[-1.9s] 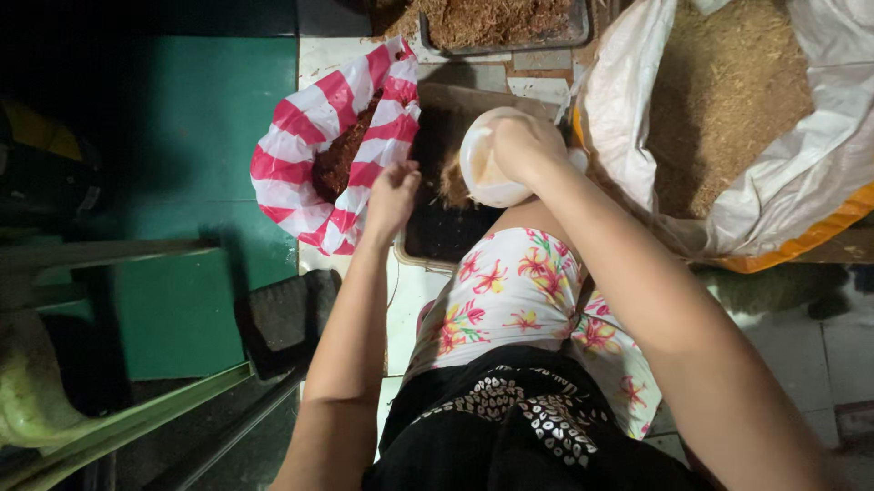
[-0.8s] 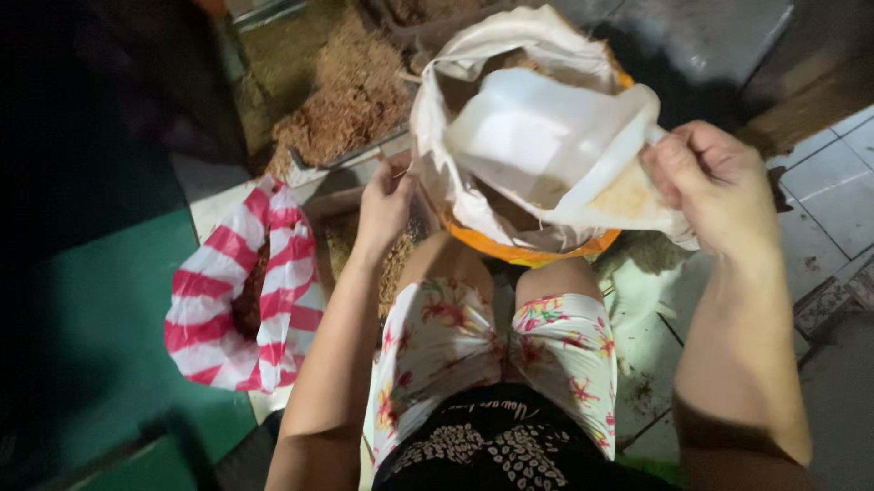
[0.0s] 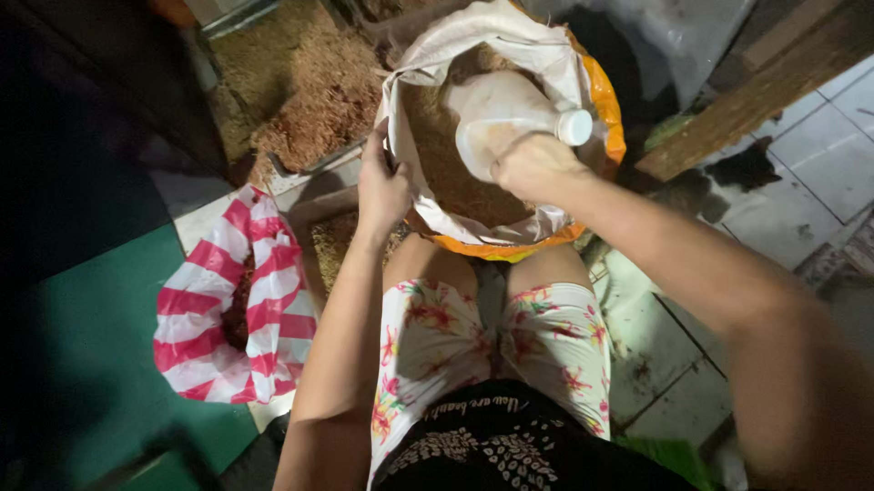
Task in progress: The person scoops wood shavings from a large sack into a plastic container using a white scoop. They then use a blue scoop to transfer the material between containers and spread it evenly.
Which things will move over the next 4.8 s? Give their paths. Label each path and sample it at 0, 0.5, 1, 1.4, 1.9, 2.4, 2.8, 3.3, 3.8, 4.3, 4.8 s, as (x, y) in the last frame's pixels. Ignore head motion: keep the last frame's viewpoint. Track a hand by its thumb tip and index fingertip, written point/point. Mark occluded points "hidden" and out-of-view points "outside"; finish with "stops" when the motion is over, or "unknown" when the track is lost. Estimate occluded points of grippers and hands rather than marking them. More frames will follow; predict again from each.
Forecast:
white plastic jug scoop: (508, 120) (504, 125) (514, 118) (537, 119) (505, 159) (553, 161) (522, 207) (499, 194) (518, 179) (528, 172) (474, 178)
left hand: (402, 170)/(388, 123) (409, 169)/(397, 128) (414, 173)/(400, 133) (411, 173)/(401, 137) (409, 168)/(396, 134) (414, 179)/(396, 145) (443, 187)/(436, 164) (447, 205)/(435, 178) (440, 196)/(427, 170) (437, 185)/(426, 163) (303, 196)/(306, 188)
right hand: (512, 176)/(515, 176) (492, 177)/(494, 156) (487, 172)/(495, 149) (517, 176)/(527, 168) (515, 217)/(523, 211) (524, 182)/(536, 173) (520, 181)/(518, 190) (510, 204)/(507, 213) (544, 187)/(536, 203) (573, 175)/(563, 199) (548, 160)/(531, 190)

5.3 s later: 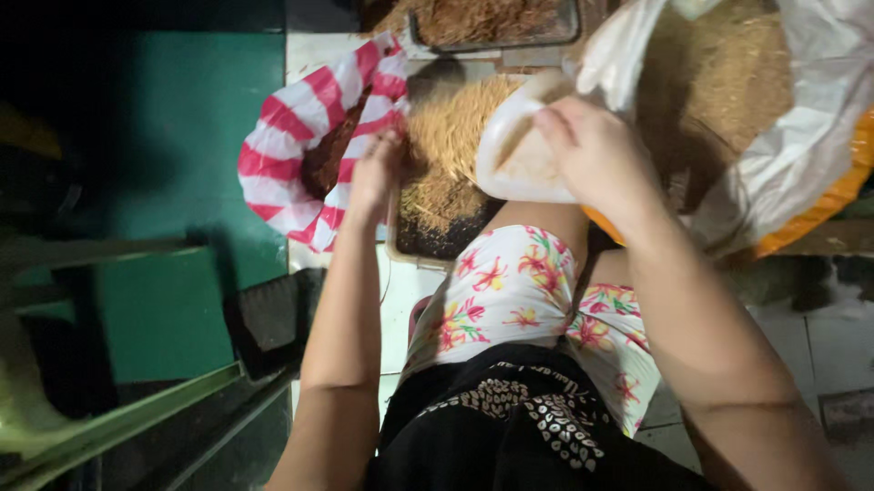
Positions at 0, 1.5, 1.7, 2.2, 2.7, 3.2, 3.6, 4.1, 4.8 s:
white plastic jug scoop: (526, 143) outside outside (759, 170) (764, 147) (812, 117) outside (795, 154) (828, 158)
large white and orange sack: (731, 123) (731, 123) (738, 127) (749, 130) (759, 125) (788, 125) (815, 132) (785, 133) (771, 138)
left hand: (391, 131)/(396, 137) (683, 108)/(657, 95) (691, 145)/(661, 103) (658, 131)/(658, 131) (650, 130)/(652, 133) (650, 129)/(645, 132) (699, 124)/(686, 86) (681, 180)/(659, 167) (667, 184)/(684, 169)
right hand: (543, 115)/(548, 119) outside (790, 170)/(813, 165) (730, 218)/(735, 227) (720, 208)/(733, 207) (746, 167)/(763, 156) (794, 183)/(812, 174) (754, 222)/(767, 216) (797, 195)/(803, 178)

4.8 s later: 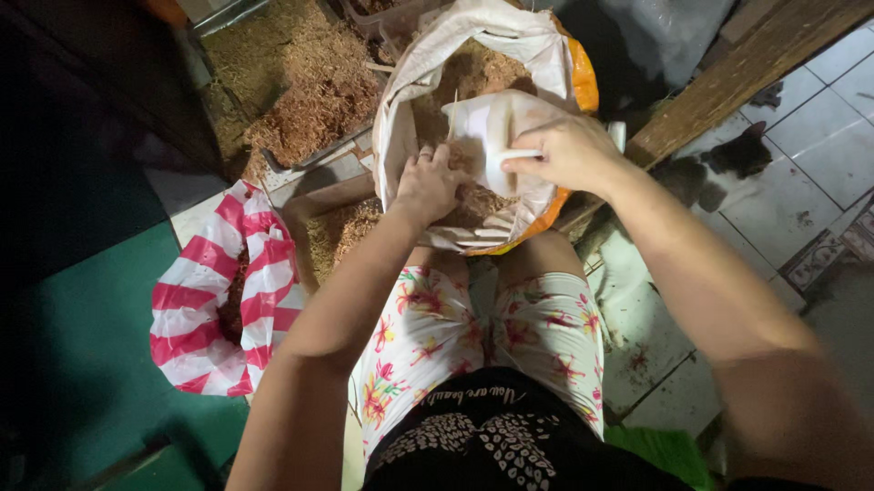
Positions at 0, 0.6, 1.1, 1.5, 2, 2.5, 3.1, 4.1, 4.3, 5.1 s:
white plastic jug scoop: (508, 136) (501, 129) (499, 131) (512, 127) (454, 164) (471, 165) (509, 146) (469, 191) (476, 185) (502, 169)
large white and orange sack: (485, 125) (485, 125) (485, 125) (485, 125) (485, 125) (485, 125) (485, 125) (481, 147) stops
dried leaf with stalks: hidden (452, 125) (454, 153) (432, 117) (261, 220) (260, 308) (235, 294) stops
left hand: (456, 202)/(462, 183) (439, 135)/(435, 129) (451, 153)/(448, 148) (406, 114)/(406, 109) (213, 248)/(223, 241) (244, 336)/(195, 339) (374, 189)/(365, 186) (412, 199)/(402, 173) (406, 186)/(389, 162) (395, 175)/(376, 155)
right hand: (509, 171)/(510, 155) (501, 140)/(509, 130) (504, 138)/(516, 128) (491, 136)/(506, 122) (446, 174)/(455, 164) (457, 171)/(474, 157) (499, 170)/(492, 167) (471, 198)/(473, 196) (503, 185)/(504, 189) (556, 170)/(553, 182)

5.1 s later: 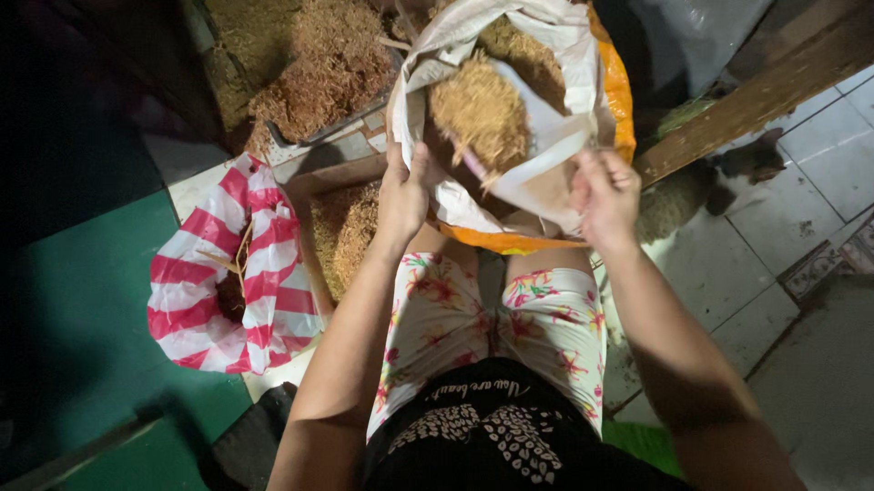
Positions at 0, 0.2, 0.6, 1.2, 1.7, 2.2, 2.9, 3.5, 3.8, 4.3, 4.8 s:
white plastic jug scoop: (530, 150) (538, 146) (559, 110) (388, 127) (351, 156) (570, 80) (510, 103) (508, 111) (513, 102) (487, 123) (528, 91)
large white and orange sack: (512, 120) (510, 124) (505, 128) (520, 124) (501, 106) (507, 119) (514, 104) (514, 104) (513, 96) (513, 96) (527, 95)
left hand: (421, 149)/(400, 127) (418, 144)/(406, 130) (430, 152)/(404, 149) (487, 231)/(473, 177) (487, 219)/(458, 173) (461, 157)/(428, 141) (415, 137)/(404, 125) (412, 140)/(400, 125) (411, 140)/(402, 130) (409, 140)/(401, 132) (427, 144)/(433, 150)
right hand: (587, 154)/(583, 167) (600, 147)/(588, 158) (652, 107)/(648, 140) (353, 111)/(360, 96) (313, 154)/(326, 138) (655, 19)/(660, 26) (509, 161)/(516, 158) (511, 165)/(525, 155) (491, 145)/(498, 136) (512, 153)/(512, 151) (510, 122)/(508, 110)

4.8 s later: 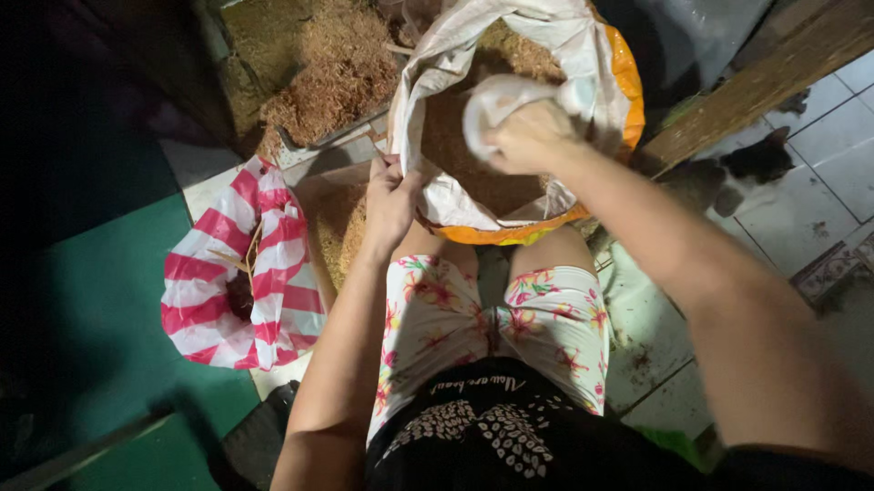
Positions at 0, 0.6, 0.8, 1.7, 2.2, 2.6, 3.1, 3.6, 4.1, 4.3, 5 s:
white plastic jug scoop: (516, 117) (487, 157) (479, 155) (531, 136) (572, 86) (433, 121) (328, 198) (337, 235) (309, 204) (294, 178) (535, 112)
large white and orange sack: (516, 120) (504, 121) (507, 124) (504, 122) (507, 122) (509, 147) (454, 139) (448, 143) (448, 143) (448, 143) (542, 102)
left hand: (415, 173)/(423, 178) (418, 181)/(424, 177) (421, 187)/(426, 185) (425, 182)/(431, 177) (477, 196)/(426, 168) (501, 235)/(482, 194) (427, 258)/(400, 227) (278, 310)/(277, 307) (286, 314)/(285, 314) (289, 297)/(288, 297) (485, 139)/(444, 126)
right hand: (500, 149)/(497, 136) (480, 167)/(484, 157) (490, 165)/(488, 156) (598, 129)/(588, 145) (682, 76)/(678, 111) (423, 84)/(444, 77) (307, 224)/(313, 207) (347, 264)/(348, 252) (291, 221)/(299, 213) (300, 136)/(309, 123) (535, 105)/(526, 99)

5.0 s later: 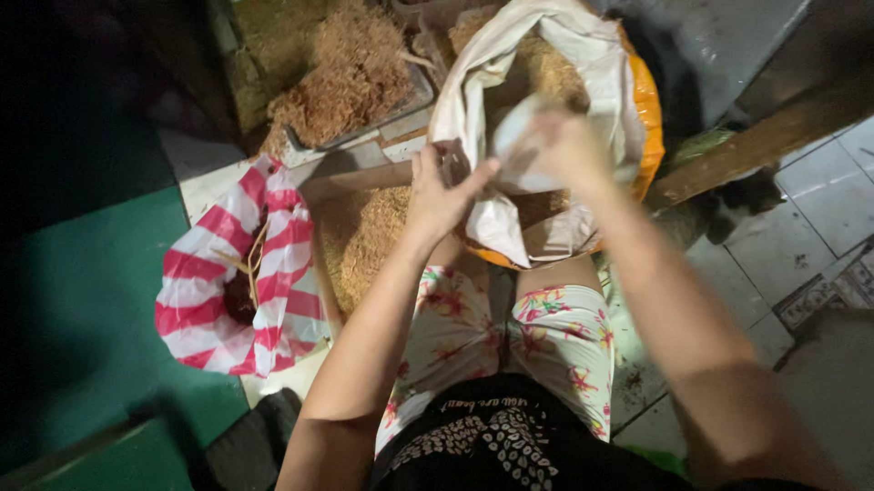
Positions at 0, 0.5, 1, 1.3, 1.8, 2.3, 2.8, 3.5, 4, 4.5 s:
white plastic jug scoop: (539, 143) (520, 159) stops
large white and orange sack: (546, 134) (528, 128) (525, 143) stops
red and white striped plastic bag: (242, 273) (242, 273) (242, 273) (242, 273) (252, 288) (93, 337) (88, 408) outside stops
rectangular plastic container: (366, 241) (366, 241) (366, 241) (366, 241) (366, 241) (366, 241) (366, 241) (363, 258) (282, 271) (206, 277)
left hand: (489, 171)/(448, 151) (466, 171)/(448, 162) (399, 177)/(396, 181) (283, 281)/(272, 280) (193, 323)/(125, 363) outside (66, 443)/(40, 462) (324, 344)/(325, 351) (274, 364)/(282, 364) (241, 349)/(246, 346)
right hand: (540, 137)/(532, 130) (588, 154)/(619, 118) (487, 215)/(504, 187) (329, 238)/(331, 215) (268, 261)/(280, 243) (122, 306)/(101, 303) (193, 320)/(189, 291) (392, 234)/(406, 230) (351, 230)/(363, 213) (299, 300)/(299, 285)

